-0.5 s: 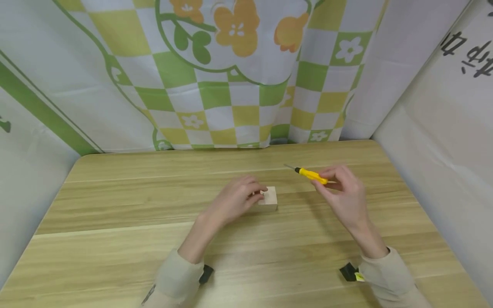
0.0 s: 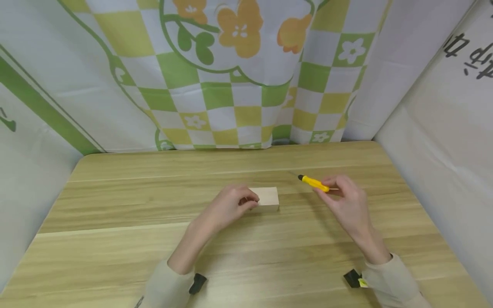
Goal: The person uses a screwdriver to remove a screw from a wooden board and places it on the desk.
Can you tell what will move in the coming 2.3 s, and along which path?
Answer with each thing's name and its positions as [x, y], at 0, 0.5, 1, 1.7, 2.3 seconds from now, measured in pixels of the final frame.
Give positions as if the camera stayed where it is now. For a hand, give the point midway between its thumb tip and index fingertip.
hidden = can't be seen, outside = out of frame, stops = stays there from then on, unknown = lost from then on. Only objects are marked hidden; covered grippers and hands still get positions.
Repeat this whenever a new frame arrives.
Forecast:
yellow-handled screwdriver: [311, 181] [309, 184] [308, 188] [306, 197] [303, 201]
small metal screw: [258, 204] [247, 221] [243, 228] [242, 235] [242, 235]
left hand: [252, 202] [243, 216] [239, 222] stops
right hand: [311, 189] [309, 192] [307, 196] [305, 206] [301, 211]

